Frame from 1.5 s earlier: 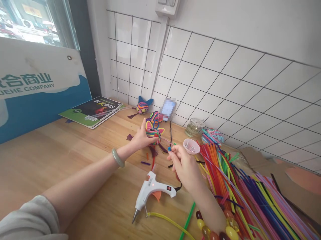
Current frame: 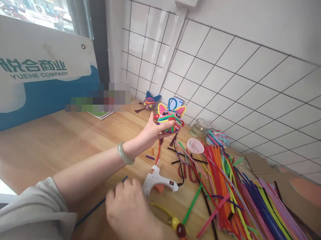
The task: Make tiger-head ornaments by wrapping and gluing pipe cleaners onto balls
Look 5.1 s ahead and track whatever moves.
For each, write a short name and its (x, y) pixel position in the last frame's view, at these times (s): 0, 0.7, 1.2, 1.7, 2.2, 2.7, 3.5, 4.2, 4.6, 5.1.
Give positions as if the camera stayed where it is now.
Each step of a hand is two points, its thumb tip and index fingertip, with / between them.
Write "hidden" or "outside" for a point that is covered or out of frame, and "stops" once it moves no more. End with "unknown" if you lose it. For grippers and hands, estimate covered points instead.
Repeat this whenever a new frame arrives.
multicolored tiger-head ornament with pink ears: hidden (167, 117) (163, 116) (162, 113) (166, 120) (175, 129) (176, 130) (155, 129) (153, 130) (152, 130)
blue pipe cleaner: (100, 203) (152, 176) (119, 192) (134, 184) (157, 172) (183, 168) (179, 169) (181, 164) (180, 168) (168, 175)
right hand: (114, 200)/(114, 200) (167, 172)/(156, 174) (141, 167)/(145, 169) unknown

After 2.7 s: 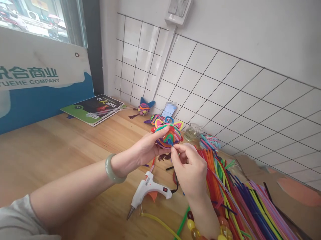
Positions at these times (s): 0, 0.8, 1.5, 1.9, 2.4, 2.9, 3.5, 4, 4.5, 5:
multicolored tiger-head ornament with pink ears: (168, 135) (168, 136) (149, 135) (148, 136) stops
blue pipe cleaner: (176, 175) (172, 176) (174, 170) (174, 174) (161, 183) (149, 160) (149, 157) (150, 158) (149, 162) (150, 163)
left hand: (170, 127)/(176, 133) (171, 130)/(177, 133) (159, 138)/(156, 134) (149, 136)/(143, 132) (153, 154)/(150, 148) (148, 160)/(150, 153) (146, 157)/(149, 156) (147, 160)/(149, 160) (144, 161)/(146, 166) (147, 163)/(150, 164)
right hand: (175, 149)/(172, 150) (177, 149)/(173, 143) (172, 148)/(171, 142) (167, 152)/(164, 148) (154, 158)/(151, 157) (152, 159)/(148, 160) (155, 158)/(151, 160) (154, 159)/(150, 161) (154, 161)/(151, 163) (154, 161)/(151, 164)

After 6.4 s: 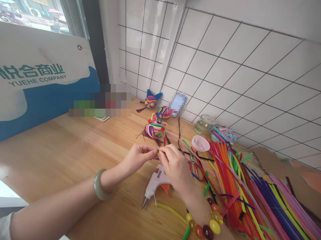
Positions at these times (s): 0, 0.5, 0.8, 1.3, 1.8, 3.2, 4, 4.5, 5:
multicolored tiger-head ornament with pink ears: (155, 129) (155, 129) (155, 129) (155, 129) (155, 129) (158, 124) (173, 118) (152, 101) (179, 128)
blue pipe cleaner: (158, 152) (172, 202) (156, 149) (157, 149) (157, 149) (166, 143) (164, 172) (178, 169) (192, 167)
left hand: (161, 153)/(159, 157) (157, 150)/(157, 154) (157, 146)/(158, 153) (157, 146)/(158, 153) (158, 145)/(158, 153) (161, 120)/(154, 116) (174, 119)/(167, 111) (151, 98)/(156, 102) (178, 123)/(185, 129)
right hand: (162, 151)/(157, 153) (159, 154)/(152, 149) (161, 153)/(155, 146) (162, 152)/(157, 146) (161, 153)/(155, 147) (171, 146)/(167, 145) (163, 163)/(164, 164) unknown

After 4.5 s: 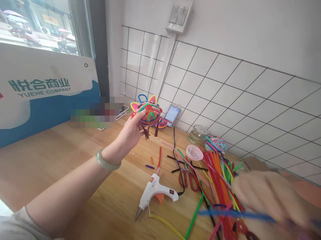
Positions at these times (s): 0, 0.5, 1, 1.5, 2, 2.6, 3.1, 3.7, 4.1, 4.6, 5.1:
multicolored tiger-head ornament with pink ears: (148, 113) (171, 137) (172, 138) (173, 137) (174, 137) (176, 137) stops
blue pipe cleaner: (170, 175) (183, 173) (178, 147) (183, 184) (180, 179) (175, 173) (175, 170) (176, 168) (176, 167) (176, 167) (189, 183)
left hand: (147, 110)/(151, 114) (170, 133)/(177, 138) (172, 135)/(180, 141) (180, 143)/(181, 143) (180, 144)/(179, 139) (181, 145)/(179, 138) (179, 146)/(175, 135) (178, 151)/(173, 133) (178, 154)/(172, 133) (178, 154)/(172, 133) (180, 151)/(174, 135)

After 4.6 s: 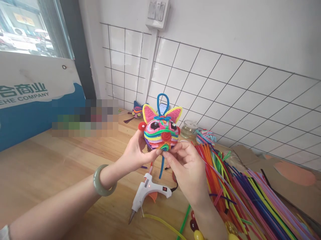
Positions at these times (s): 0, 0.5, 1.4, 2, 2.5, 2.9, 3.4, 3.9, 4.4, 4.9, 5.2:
multicolored tiger-head ornament with pink ears: (161, 133) (163, 133) (164, 140) (164, 145) (163, 146) (162, 145) (161, 146) (162, 147) (162, 146) (163, 143) (160, 134)
blue pipe cleaner: (162, 165) (176, 179) (166, 146) (216, 162) (215, 162) (213, 160) (211, 157) (211, 157) (211, 157) (202, 133) (201, 130)
left hand: (164, 152)/(158, 132) (166, 148)/(161, 132) (165, 143)/(167, 137) (166, 145)/(171, 142) (167, 154)/(172, 146) (166, 155)/(169, 145) (165, 155)/(169, 147) (165, 155)/(169, 148) (166, 155)/(168, 148) (170, 154)/(168, 140) (169, 150)/(159, 129)
right hand: (165, 151)/(172, 152) (167, 151)/(167, 151) (178, 154)/(168, 150) (177, 156)/(169, 152) (176, 157)/(168, 155) (177, 158)/(170, 154) (176, 157)/(165, 149) (176, 157)/(167, 151) (177, 156)/(167, 150) (183, 149)/(177, 148) (179, 147)/(179, 148)

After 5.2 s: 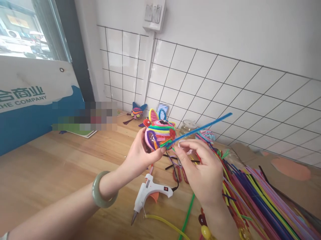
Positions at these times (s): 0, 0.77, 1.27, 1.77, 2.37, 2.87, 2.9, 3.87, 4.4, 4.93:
multicolored tiger-head ornament with pink ears: (160, 135) (162, 137) (163, 138) (164, 137) (165, 139) (165, 139) (165, 139) (163, 140) (146, 122) (141, 118)
blue pipe cleaner: (200, 129) (203, 130) (208, 132) (209, 130) (195, 123) (181, 117) (180, 117) (192, 129) (169, 151) (168, 157)
left hand: (169, 150)/(159, 130) (170, 150)/(158, 132) (173, 152)/(161, 133) (170, 154)/(162, 133) (171, 157)/(163, 134) (167, 148)/(167, 137) (167, 148)/(167, 137) (164, 147)/(166, 133) (147, 133)/(149, 117) (141, 124)/(145, 114)
right hand: (179, 147)/(179, 148) (173, 150)/(175, 151) (173, 152)/(173, 153) (174, 151)/(173, 156) (173, 151)/(173, 155) (181, 145)/(178, 142) (182, 145)/(178, 142) (176, 148)/(175, 153) (176, 161)/(175, 165) (176, 164)/(172, 164)

